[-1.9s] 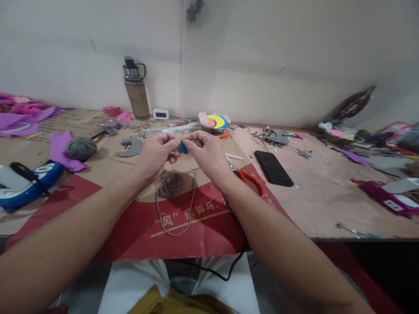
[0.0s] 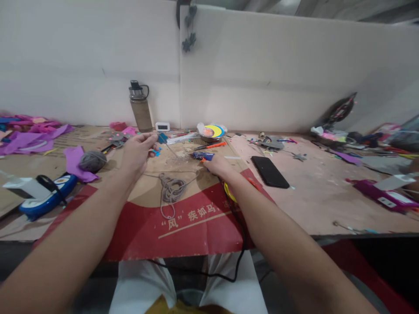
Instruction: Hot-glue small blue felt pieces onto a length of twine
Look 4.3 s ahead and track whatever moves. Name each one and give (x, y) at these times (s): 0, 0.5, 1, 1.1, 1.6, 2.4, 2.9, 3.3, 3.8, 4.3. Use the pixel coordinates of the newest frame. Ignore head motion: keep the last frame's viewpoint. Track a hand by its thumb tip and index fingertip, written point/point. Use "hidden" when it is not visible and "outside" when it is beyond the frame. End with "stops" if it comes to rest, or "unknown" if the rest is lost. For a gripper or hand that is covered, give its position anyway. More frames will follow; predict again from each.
small blue felt star: (162, 138) (166, 140) (163, 138) (163, 138) (163, 139) (162, 139) (162, 138) (162, 138) (161, 138) (170, 143)
blue hot glue gun: (206, 158) (202, 132) (191, 138) (190, 138) (188, 140) (188, 140) (189, 140) (190, 139) (198, 139) (198, 158)
left hand: (159, 135)/(158, 137) (162, 137)/(160, 141) (160, 135)/(158, 138) (160, 135)/(159, 138) (159, 136)/(160, 139) (158, 135)/(159, 138) (159, 136)/(157, 139) (160, 136)/(157, 139) (158, 137)/(154, 139) (167, 140)/(166, 143)
right hand: (204, 162)/(205, 165) (196, 146)/(193, 136) (186, 150)/(184, 142) (186, 150)/(184, 141) (183, 153)/(181, 141) (184, 153)/(182, 141) (185, 152)/(182, 138) (184, 152)/(183, 138) (194, 144)/(194, 146) (195, 150)/(202, 154)

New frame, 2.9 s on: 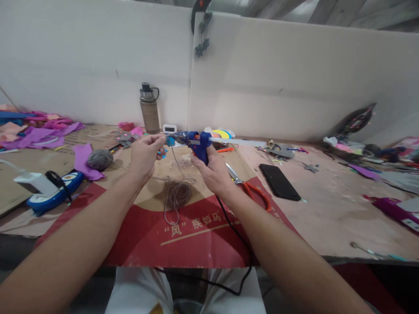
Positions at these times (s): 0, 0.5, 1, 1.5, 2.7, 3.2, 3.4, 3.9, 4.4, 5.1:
small blue felt star: (170, 140) (170, 141) (169, 140) (178, 146) (186, 156) (188, 158) (186, 159) (190, 153) (184, 155) (170, 142)
blue hot glue gun: (198, 144) (199, 143) (207, 143) (206, 163) hidden hidden hidden (216, 163) (216, 163) (206, 162)
left hand: (167, 138)/(165, 141) (168, 139)/(165, 141) (166, 139)/(162, 140) (175, 143)/(173, 145) (187, 152)/(185, 155) (188, 154)/(186, 154) (187, 153)/(184, 155) (192, 152)/(188, 152) (187, 150)/(182, 153) (176, 142)/(174, 145)
right hand: (192, 156)/(190, 141) (192, 156)/(191, 141) (203, 148)/(202, 150) (203, 154)/(209, 159) (189, 150)/(189, 154) (191, 151)/(191, 156) (189, 152)/(190, 158) (192, 150)/(193, 155) (186, 151)/(186, 154) (208, 169)/(208, 169)

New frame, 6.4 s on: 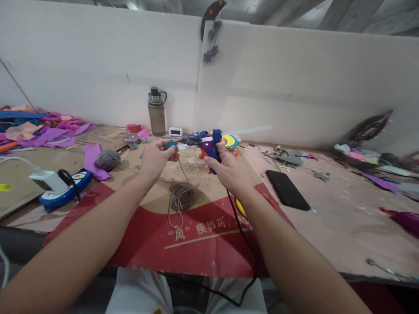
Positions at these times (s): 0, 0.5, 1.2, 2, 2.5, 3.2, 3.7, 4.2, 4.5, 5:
small blue felt star: (172, 145) (171, 144) (170, 143) (172, 145) (170, 144) (184, 150) (191, 157) (191, 157) (193, 159) (190, 156)
blue hot glue gun: (209, 143) (208, 144) (208, 144) (208, 144) (208, 143) (207, 165) (208, 166) (208, 168) hidden hidden
left hand: (178, 146)/(176, 147) (178, 146)/(176, 148) (177, 145)/(175, 148) (178, 146)/(176, 148) (177, 145)/(175, 147) (190, 152)/(187, 153) (199, 160)/(196, 159) (198, 160)/(195, 162) (200, 162)/(197, 162) (196, 157)/(187, 159)
right hand: (204, 156)/(206, 153) (205, 157)/(206, 154) (205, 157)/(205, 153) (204, 157)/(205, 153) (204, 157)/(204, 153) (206, 158)/(212, 158) (198, 158)/(198, 154) (202, 153)/(199, 155) (198, 156)/(199, 158) (192, 157)/(195, 155)

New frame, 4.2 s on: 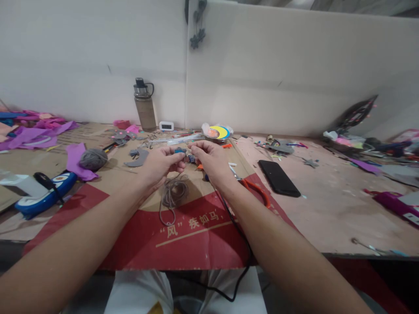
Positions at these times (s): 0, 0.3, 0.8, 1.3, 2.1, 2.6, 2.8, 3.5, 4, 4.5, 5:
left hand: (187, 154)/(184, 157) (189, 156)/(186, 157) (184, 151)/(176, 154) (186, 151)/(182, 154) (185, 152)/(182, 154) (186, 156)/(185, 156) (184, 155)/(183, 156) (183, 153)/(182, 154) (179, 147)/(177, 148) (180, 149)/(179, 150) (174, 144)/(173, 145)
right hand: (191, 147)/(188, 149) (187, 151)/(188, 153) (180, 152)/(185, 150) (186, 155)/(187, 156) (189, 154)/(188, 155) (190, 153)/(190, 156) (189, 154)/(190, 157) (190, 150)/(191, 157) (183, 156)/(182, 165) (189, 152)/(190, 152) (196, 154)/(196, 159)

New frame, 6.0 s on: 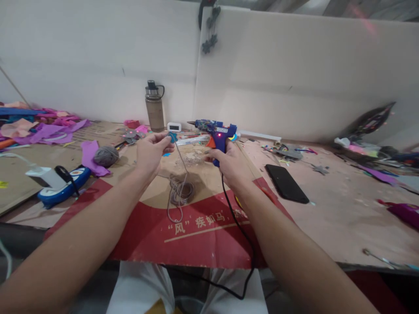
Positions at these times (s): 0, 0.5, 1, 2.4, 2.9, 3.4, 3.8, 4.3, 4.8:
small blue felt star: (173, 137) (173, 138) (175, 139) (174, 138) (181, 144) (191, 150) (191, 153) (194, 155) (194, 155)
blue hot glue gun: (219, 136) (206, 141) (204, 142) (208, 141) hidden hidden hidden hidden hidden
left hand: (173, 137)/(170, 137) (173, 137)/(171, 137) (175, 138)/(173, 138) (173, 137)/(172, 138) (181, 144)/(179, 142) (192, 151)/(188, 149) (193, 153)/(191, 151) (196, 152)/(194, 154) (196, 153)/(194, 153)
right hand: (209, 150)/(210, 142) (198, 154)/(198, 146) (197, 155)/(197, 146) (198, 153)/(202, 148) unknown

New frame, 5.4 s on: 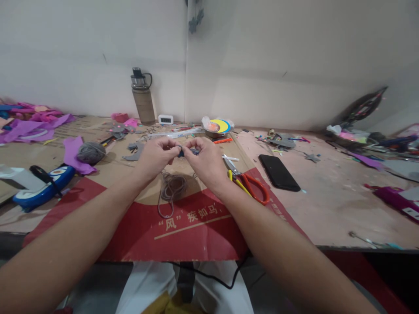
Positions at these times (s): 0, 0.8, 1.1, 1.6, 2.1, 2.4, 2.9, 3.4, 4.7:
small blue felt star: (181, 152) (180, 149) (181, 149) (180, 148) (186, 151) (186, 151) (176, 145) stops
left hand: (181, 149)/(181, 151) (181, 147)/(178, 148) (181, 146)/(178, 149) (180, 145)/(179, 144) (184, 147)/(185, 148) (185, 147)/(185, 150) (179, 144)/(177, 142) stops
right hand: (184, 147)/(185, 149) (187, 144)/(186, 154) (187, 144)/(186, 153) (186, 149)/(188, 147) (191, 146)/(191, 150) (193, 146)/(193, 150) (184, 150)/(184, 157) (189, 147)/(189, 151) (189, 145)/(189, 147)

